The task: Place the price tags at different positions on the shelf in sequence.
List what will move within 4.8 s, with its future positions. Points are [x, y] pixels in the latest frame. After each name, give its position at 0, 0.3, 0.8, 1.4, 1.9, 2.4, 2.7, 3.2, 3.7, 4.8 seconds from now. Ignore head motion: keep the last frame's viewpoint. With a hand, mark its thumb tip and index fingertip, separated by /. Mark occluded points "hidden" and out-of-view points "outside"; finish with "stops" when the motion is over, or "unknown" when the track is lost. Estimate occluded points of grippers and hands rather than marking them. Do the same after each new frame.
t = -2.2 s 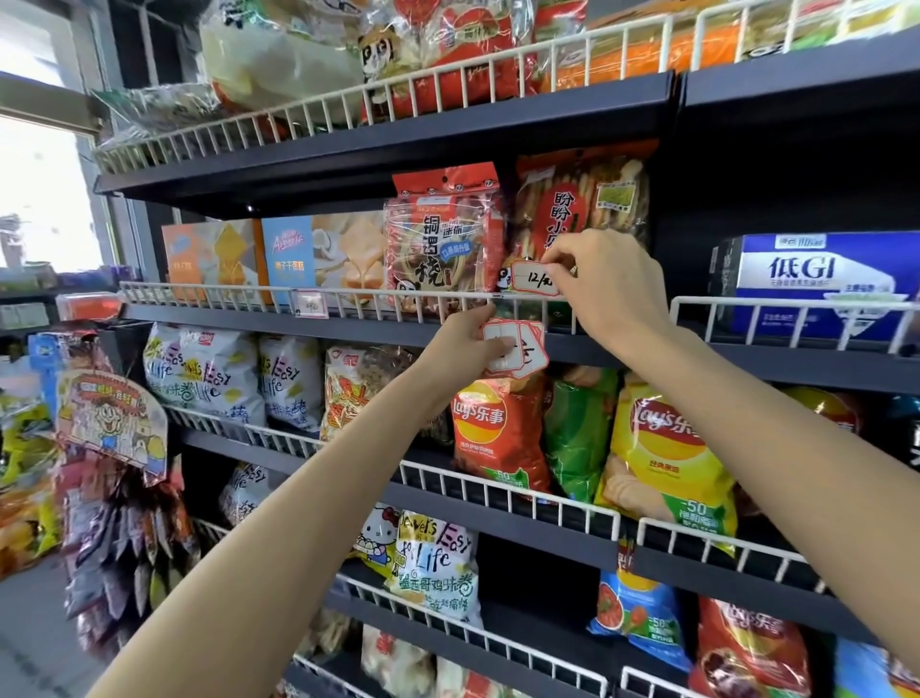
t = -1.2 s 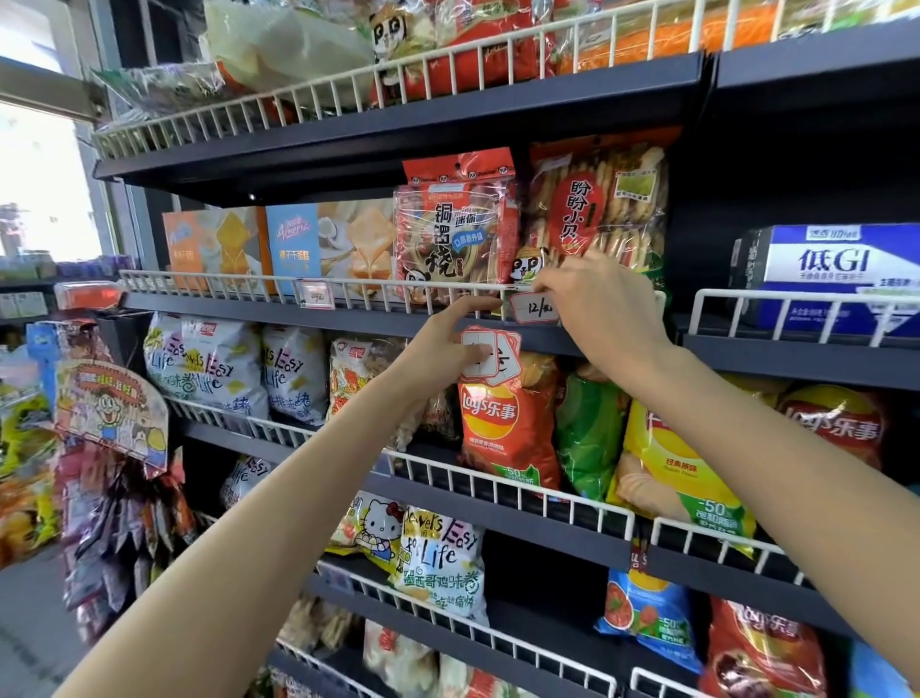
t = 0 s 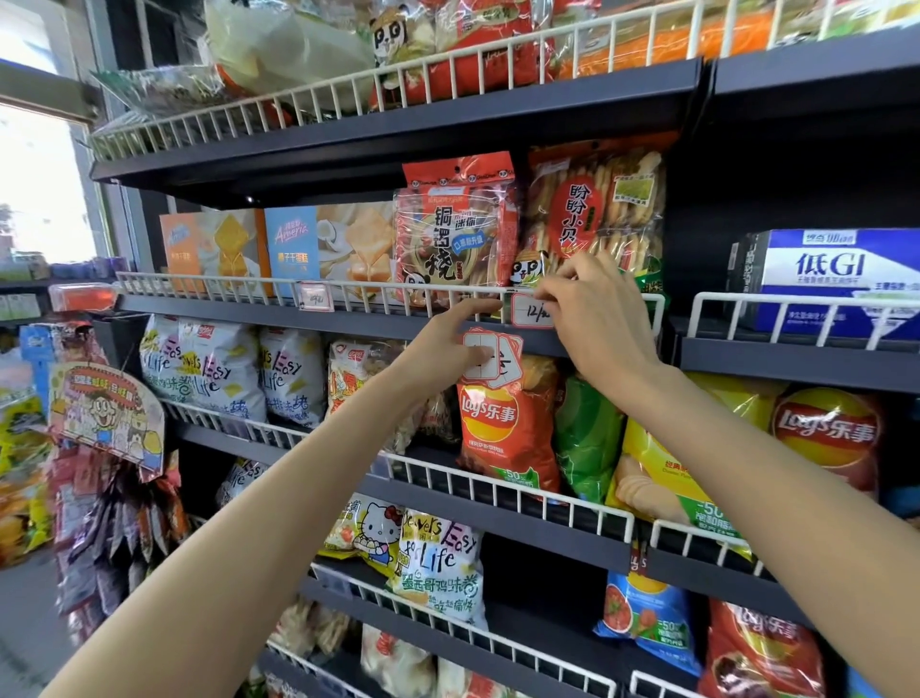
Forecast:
stack of red-bordered price tags: [493, 358] [496, 356] [498, 355] [496, 342] [504, 352] [508, 344] [510, 340] [666, 350] outside outside
left hand: [490, 353]/[504, 306] [494, 353]/[504, 307] [497, 351]/[504, 305] [490, 333]/[501, 318] [499, 337]/[504, 315] [506, 336]/[501, 296] [507, 331]/[505, 294] [664, 333]/[670, 322] outside outside
right hand: [558, 299]/[544, 288] [550, 290]/[537, 278] [549, 303]/[536, 284] [556, 299]/[543, 284] [563, 293]/[548, 280] [551, 293]/[544, 282] [542, 294]/[538, 281] [706, 321]/[686, 319] outside outside

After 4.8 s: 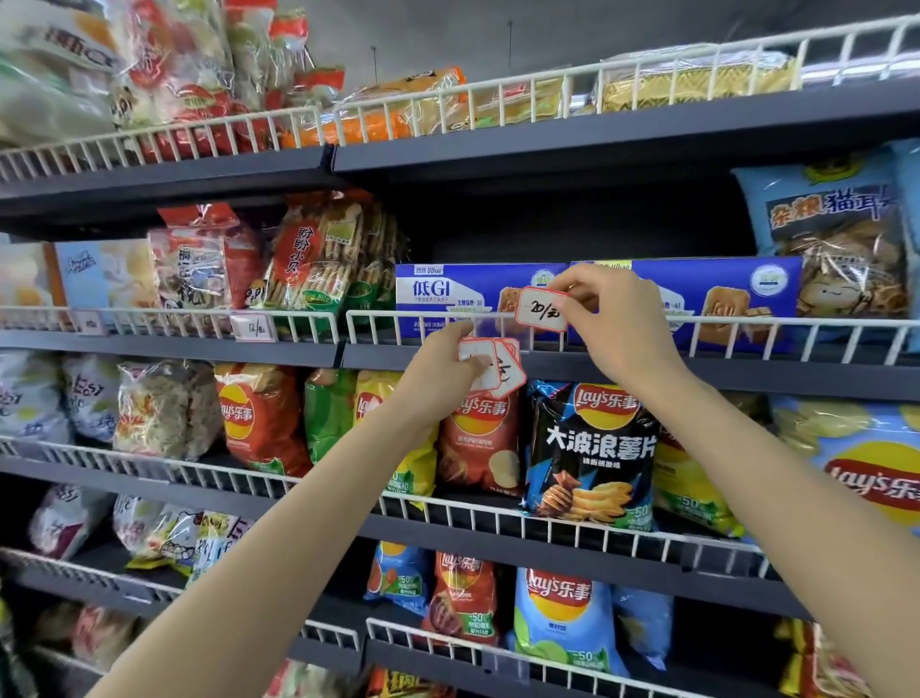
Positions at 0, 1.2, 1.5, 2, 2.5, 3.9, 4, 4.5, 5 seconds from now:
stack of red-bordered price tags: [492, 366] [466, 394] [466, 395] [469, 389] [467, 384] [623, 365] [690, 370] outside outside
price tag marked 20: [543, 309] [497, 312] [501, 335] [501, 336] [501, 337] [507, 332] stops
left hand: [487, 354]/[477, 321] [463, 387]/[476, 334] [465, 386]/[474, 334] [468, 380]/[472, 329] [465, 376]/[472, 327] [620, 343]/[612, 311] [685, 350]/[682, 317] outside outside
right hand: [555, 290]/[552, 280] [501, 300]/[499, 282] [497, 324]/[504, 299] [504, 328]/[504, 299] [500, 318]/[496, 297] [657, 350]/[645, 333] [724, 357]/[716, 340] outside outside

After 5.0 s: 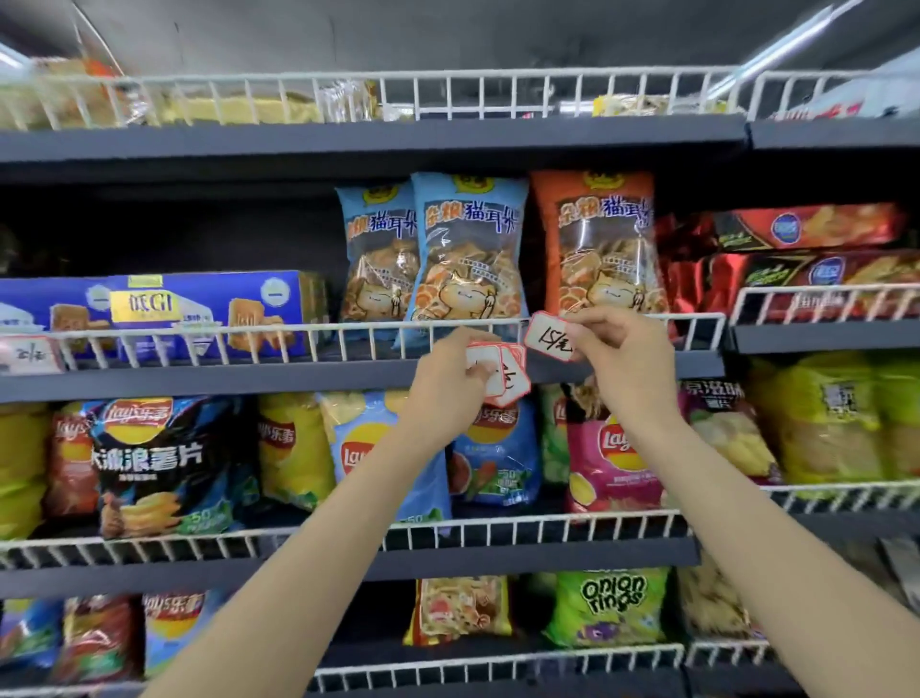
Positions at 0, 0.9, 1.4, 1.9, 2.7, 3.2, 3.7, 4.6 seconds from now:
stack of red-bordered price tags: [497, 371] [526, 396] [522, 394] [521, 393] [520, 384] [518, 384] [523, 362] [761, 363]
price tag marked 15: [552, 337] [558, 307] [554, 337] stops
left hand: [487, 354]/[494, 333] [520, 381]/[527, 328] [516, 380]/[523, 328] [513, 378]/[521, 326] [518, 367]/[522, 318] [515, 367]/[519, 316] [515, 351]/[522, 333] [758, 344]/[761, 330]
right hand: [572, 326]/[562, 321] [575, 289]/[565, 289] [578, 313]/[559, 303] [573, 337]/[563, 323] [563, 326]/[559, 323] [555, 325]/[545, 310] [562, 325]/[546, 312] [793, 355]/[798, 344]

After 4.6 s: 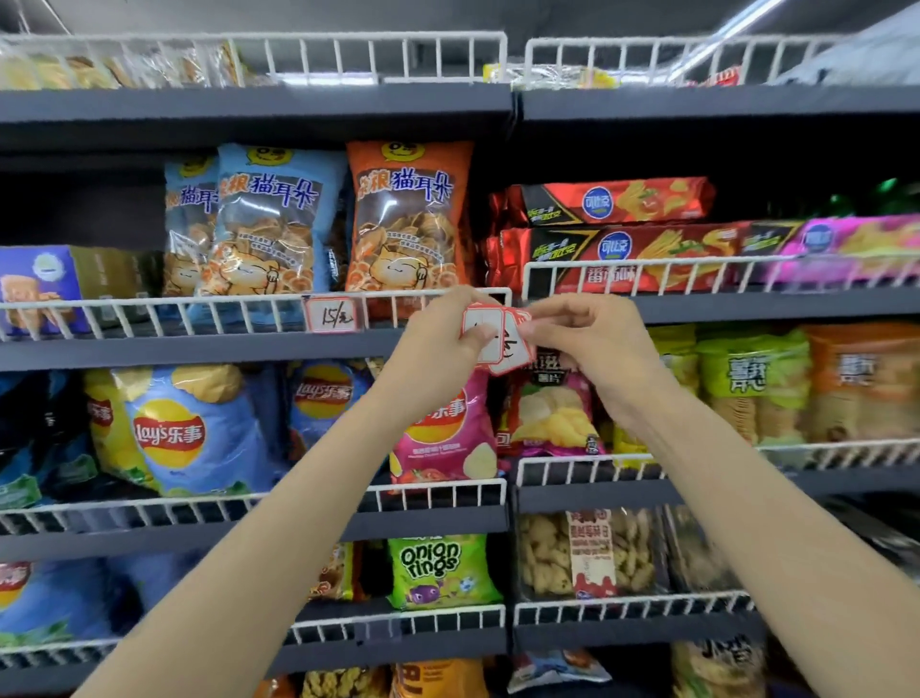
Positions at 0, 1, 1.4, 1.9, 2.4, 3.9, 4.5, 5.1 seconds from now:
stack of red-bordered price tags: [497, 337] [823, 308] [827, 304] [823, 315] [820, 325] [811, 317] [803, 292] [822, 362]
price tag marked 12: hidden [885, 277] [869, 256] [847, 239] [799, 277] [811, 276] stops
left hand: [491, 317]/[500, 303] [823, 293]/[807, 268] [834, 286]/[803, 249] [831, 303]/[806, 257] [820, 314]/[814, 266] [821, 303]/[807, 256] [800, 280]/[801, 259] [820, 347]/[815, 339]
right hand: [517, 328]/[517, 317] [914, 262]/outside [906, 242]/[894, 242] [881, 223]/[872, 228] [835, 265]/[824, 256] [843, 262]/[821, 244] [841, 273]/[818, 249] [847, 349]/[840, 345]

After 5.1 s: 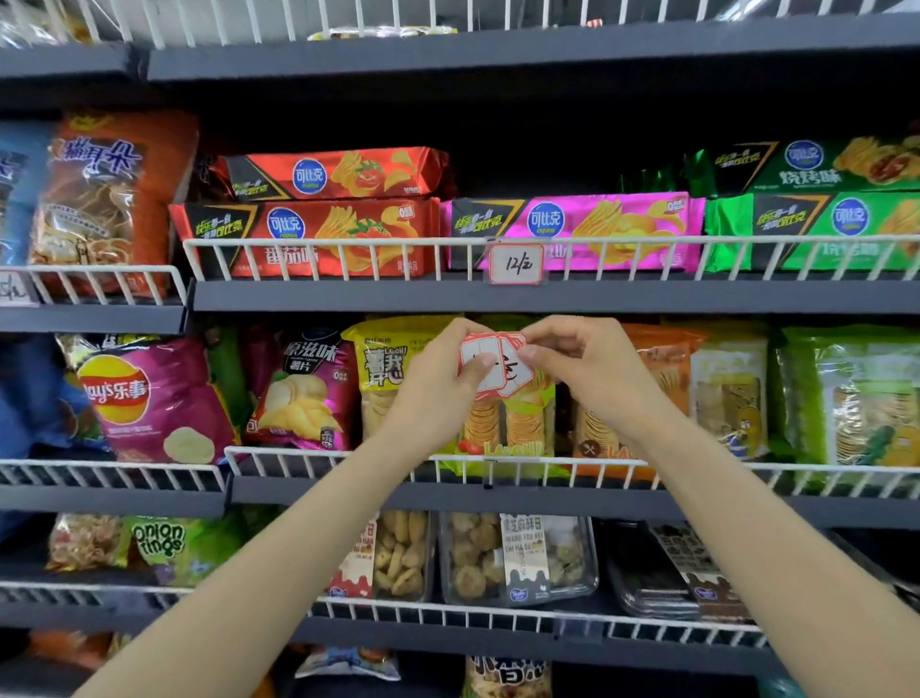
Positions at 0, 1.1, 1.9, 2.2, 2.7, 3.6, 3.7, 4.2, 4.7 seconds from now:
stack of red-bordered price tags: [496, 363] [506, 447] [661, 482] [600, 500] [529, 496] [473, 542] stops
price tag marked 10: hidden [545, 442] [740, 504] [747, 505] [627, 486] [555, 463] [542, 462] [518, 483] [514, 483]
left hand: [490, 346]/[494, 336] [499, 431]/[502, 415] [645, 466]/[636, 444] [589, 493]/[570, 457] [522, 489]/[489, 459] [459, 530]/[477, 472] [456, 527]/[477, 470] [454, 521]/[479, 465] [453, 521]/[480, 462]
right hand: [516, 349]/[506, 345] [544, 427]/[537, 427] [716, 472]/[710, 477] [738, 483]/[737, 484] [622, 465]/[619, 468] [559, 441]/[546, 432] [551, 441]/[544, 440] [555, 498]/[525, 463] [564, 507]/[530, 469]

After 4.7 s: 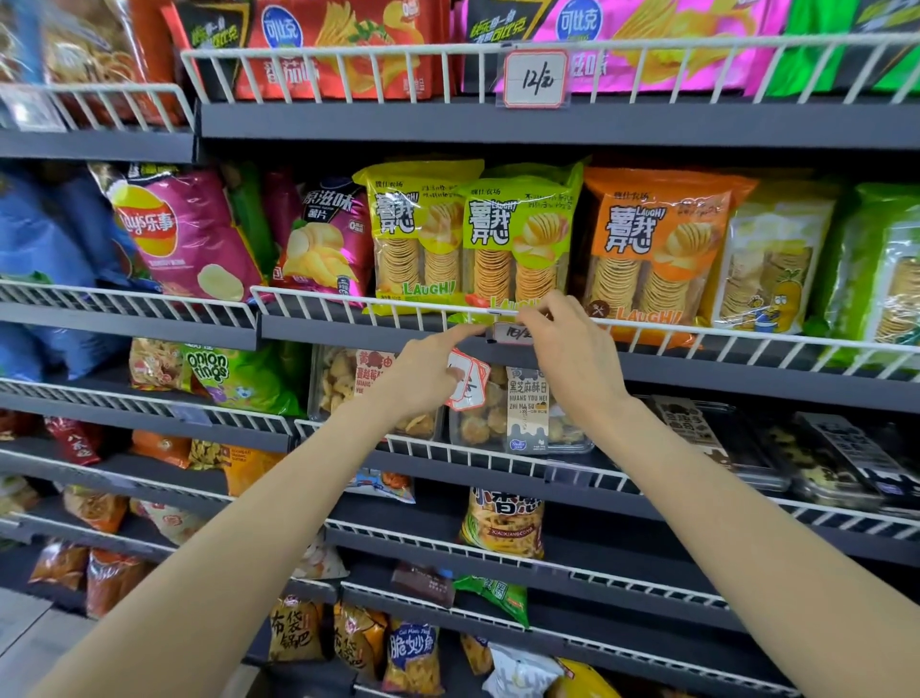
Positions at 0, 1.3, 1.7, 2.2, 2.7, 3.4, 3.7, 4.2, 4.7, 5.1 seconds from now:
stack of red-bordered price tags: [466, 380] [462, 311] [348, 325] [39, 347] outside outside outside outside stops
left hand: [452, 365]/[484, 315] [455, 303]/[460, 285] [343, 312]/[340, 303] [17, 334]/[33, 330] outside outside outside outside stops
right hand: [562, 364]/[533, 325] [541, 346]/[522, 319] [372, 297]/[356, 303] [44, 331]/[27, 321] outside outside outside outside outside outside

